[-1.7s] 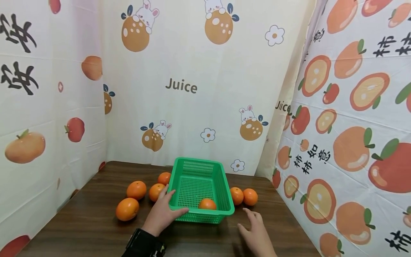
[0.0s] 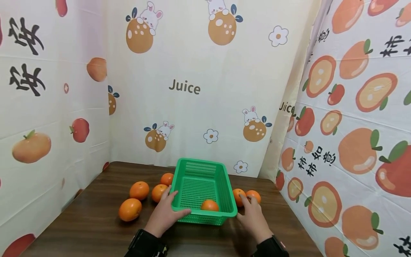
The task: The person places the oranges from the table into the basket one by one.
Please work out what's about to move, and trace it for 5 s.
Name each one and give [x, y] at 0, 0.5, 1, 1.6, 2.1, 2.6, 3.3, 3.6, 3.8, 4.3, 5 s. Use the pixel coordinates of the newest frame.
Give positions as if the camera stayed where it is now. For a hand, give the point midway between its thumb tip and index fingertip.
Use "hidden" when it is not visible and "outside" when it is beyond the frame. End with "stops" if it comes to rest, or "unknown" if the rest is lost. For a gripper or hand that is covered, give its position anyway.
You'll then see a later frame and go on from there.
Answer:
orange: [238, 197] [238, 197] [238, 197] [238, 197] [238, 197] [238, 197] [238, 197] [239, 199] [238, 199] [238, 203] [238, 212]
right hand: [239, 206] [237, 201] [235, 198] [233, 196] [233, 197] [231, 194] [231, 199] [231, 199] [231, 202] [231, 205] [230, 211]

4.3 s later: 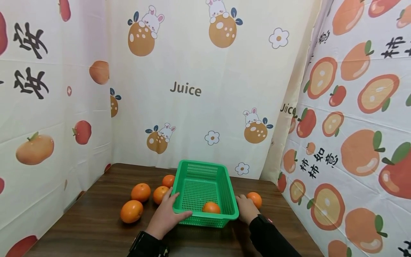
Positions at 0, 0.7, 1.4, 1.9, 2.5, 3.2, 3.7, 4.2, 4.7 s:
orange: [240, 205] [240, 213] [242, 222] [243, 225] [244, 225] [243, 225] [243, 221] [244, 212] [244, 202]
right hand: [233, 207] [232, 213] [236, 224] [239, 229] [240, 229] [238, 227] [239, 223] [240, 216] [240, 204]

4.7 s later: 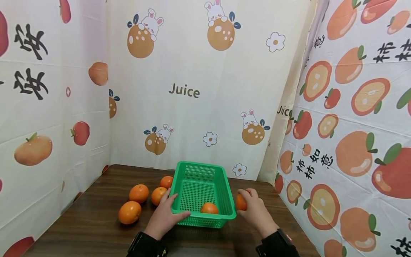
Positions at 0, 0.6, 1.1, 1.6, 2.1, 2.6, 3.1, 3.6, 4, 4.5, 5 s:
orange: [242, 202] [233, 191] [227, 195] [227, 193] [226, 190] [226, 189] [226, 189] [224, 190] [223, 191] [221, 191] [220, 193]
right hand: [238, 204] [227, 192] [222, 195] [222, 192] [221, 190] [222, 189] [221, 189] [219, 190] [219, 189] [217, 190] [214, 194]

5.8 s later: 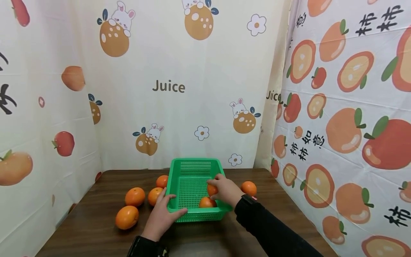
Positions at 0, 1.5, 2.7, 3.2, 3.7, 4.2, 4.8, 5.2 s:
orange: [214, 189] [212, 193] [212, 196] [212, 199] stops
right hand: [208, 192] [207, 196] [207, 199] [209, 202] stops

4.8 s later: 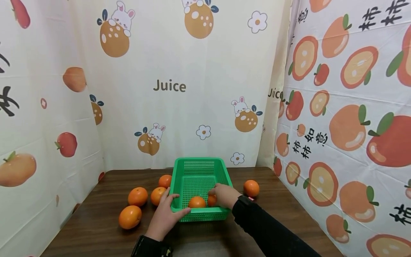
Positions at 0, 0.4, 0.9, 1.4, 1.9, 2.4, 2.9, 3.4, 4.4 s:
right hand: [211, 202] [210, 202] [209, 203] [210, 203] [210, 201] [213, 199] [215, 198] [219, 195] [232, 196]

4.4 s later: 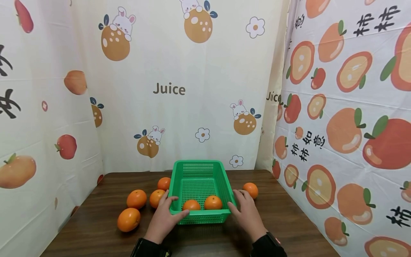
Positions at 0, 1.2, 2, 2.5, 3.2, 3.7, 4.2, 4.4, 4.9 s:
right hand: [231, 198] [241, 198] [243, 195] [245, 192] [244, 190] [244, 189] [242, 193] [243, 196] [248, 194]

